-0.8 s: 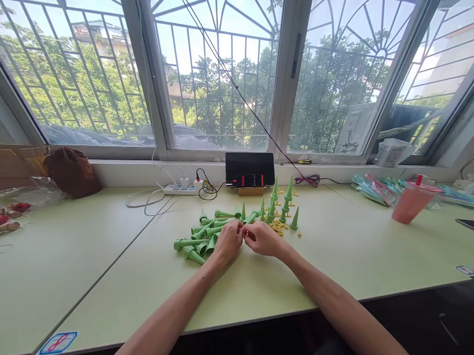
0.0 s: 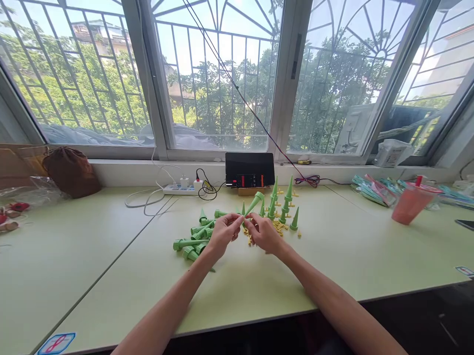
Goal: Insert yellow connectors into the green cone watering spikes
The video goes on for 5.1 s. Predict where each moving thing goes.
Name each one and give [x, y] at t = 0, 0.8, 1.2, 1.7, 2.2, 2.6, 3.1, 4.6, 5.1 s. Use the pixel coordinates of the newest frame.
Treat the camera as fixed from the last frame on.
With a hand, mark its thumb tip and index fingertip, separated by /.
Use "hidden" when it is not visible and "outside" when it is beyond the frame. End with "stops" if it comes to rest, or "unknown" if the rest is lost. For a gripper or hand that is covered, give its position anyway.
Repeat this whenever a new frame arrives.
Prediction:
green cone watering spike: [253, 204] [253, 206] [243, 215] [238, 215] [234, 218] [234, 219] [236, 220] [239, 220] [242, 222]
yellow connector: hidden hidden hidden hidden hidden [248, 235] [248, 236] [250, 219] [248, 220]
left hand: [246, 217]/[244, 222] [245, 215]/[244, 221] [243, 216]/[241, 208] [242, 214]/[237, 205] [236, 212]/[230, 206] [235, 213]/[231, 207] [236, 213]/[232, 208] [240, 214]/[238, 207] [244, 217]/[242, 208]
right hand: [245, 221]/[244, 223] [247, 219]/[252, 224] [243, 230]/[252, 234] [240, 232]/[249, 239] [243, 230]/[249, 240] [247, 237]/[248, 237] [250, 243]/[251, 242] [251, 217]/[252, 221] [249, 218]/[249, 220]

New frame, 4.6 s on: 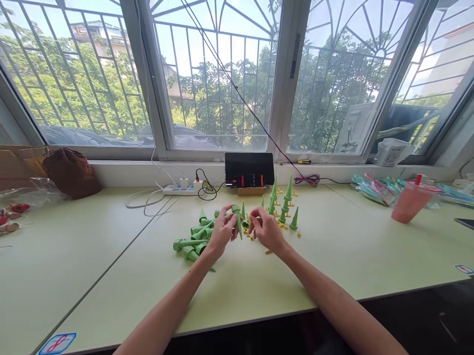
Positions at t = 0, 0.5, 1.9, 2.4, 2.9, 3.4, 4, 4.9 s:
left hand: [240, 214]/[238, 207] [244, 217]/[242, 208] [245, 219]/[244, 209] [245, 220]/[245, 210] [248, 222]/[249, 212] [247, 222]/[249, 213] [248, 222]/[249, 212] [244, 217]/[243, 209]

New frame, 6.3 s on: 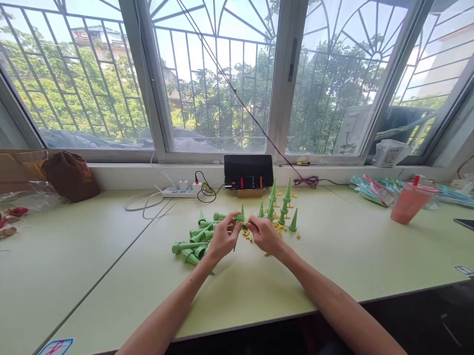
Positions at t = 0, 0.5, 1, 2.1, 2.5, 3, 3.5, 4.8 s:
left hand: [244, 223]/[243, 216] [244, 223]/[245, 214] [241, 218]/[240, 212] [245, 225]/[246, 216] [249, 230]/[247, 216] stops
right hand: [249, 223]/[253, 232] [249, 221]/[254, 232] [245, 225]/[244, 221] [248, 222]/[250, 233] [249, 220]/[251, 230] [248, 222]/[247, 230] [247, 223]/[247, 231] [246, 223]/[247, 227]

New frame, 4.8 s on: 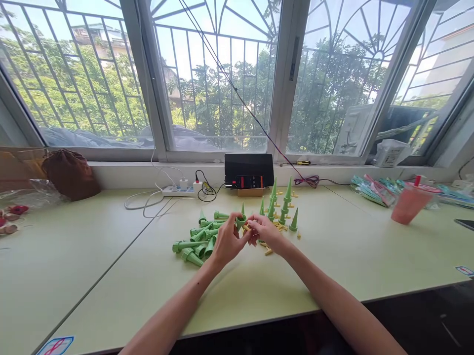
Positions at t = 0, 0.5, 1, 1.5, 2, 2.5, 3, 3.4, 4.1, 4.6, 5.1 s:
green cone watering spike: [239, 223] [238, 219] [240, 217] [243, 217] [245, 214] [245, 216] [243, 223] [243, 225] [244, 219] stops
left hand: [249, 230]/[243, 220] [249, 227]/[240, 219] [250, 226]/[240, 212] [240, 216]/[240, 223] [245, 219]/[243, 219] [246, 222]/[245, 218] [240, 214]/[237, 233] [244, 218]/[241, 235] [248, 225]/[246, 225] [240, 215]/[239, 230] [239, 213]/[244, 233]
right hand: [246, 222]/[247, 226] [245, 219]/[247, 228] [248, 219]/[251, 231] [250, 221]/[253, 233] [250, 219]/[255, 231] [250, 217]/[256, 229] [250, 220]/[255, 231] [250, 220]/[255, 231] [251, 218]/[255, 229] [254, 217]/[256, 228] [251, 219]/[253, 231]

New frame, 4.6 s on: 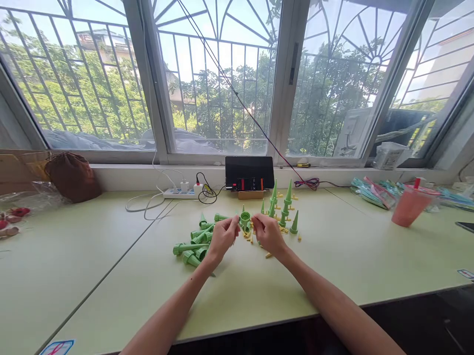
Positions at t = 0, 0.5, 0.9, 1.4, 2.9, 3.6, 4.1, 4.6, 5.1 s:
left hand: [241, 217]/[239, 232] [239, 215]/[244, 236] [242, 218]/[245, 231] [248, 223]/[249, 226] [244, 218]/[246, 241] [248, 224]/[242, 235] [249, 229]/[245, 231] [249, 227]/[249, 221] [244, 218]/[246, 236]

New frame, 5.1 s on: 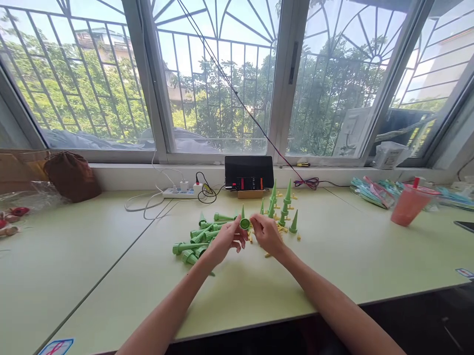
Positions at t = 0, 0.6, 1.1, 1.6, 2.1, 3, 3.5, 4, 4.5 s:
green cone watering spike: [244, 224] [244, 226] [244, 220] [247, 224] [245, 227] [244, 223] [246, 219] [236, 215] [238, 238]
yellow connector: [250, 221] [249, 223] [251, 224] [253, 225] [249, 226] [248, 227] [247, 229] [240, 223] [244, 249]
left hand: [243, 217]/[245, 236] [247, 225]/[244, 233] [246, 229]/[246, 233] [245, 229]/[252, 224] [247, 226]/[245, 237] [249, 224]/[245, 233] [249, 227]/[247, 236] [241, 219]/[239, 227] [238, 237]/[242, 235]
right hand: [253, 219]/[254, 229] [251, 221]/[254, 232] [251, 222]/[257, 232] [252, 220]/[257, 231] [250, 224]/[257, 233] [247, 225]/[254, 234] [244, 231]/[252, 239] [245, 224]/[249, 234] [248, 226]/[250, 234]

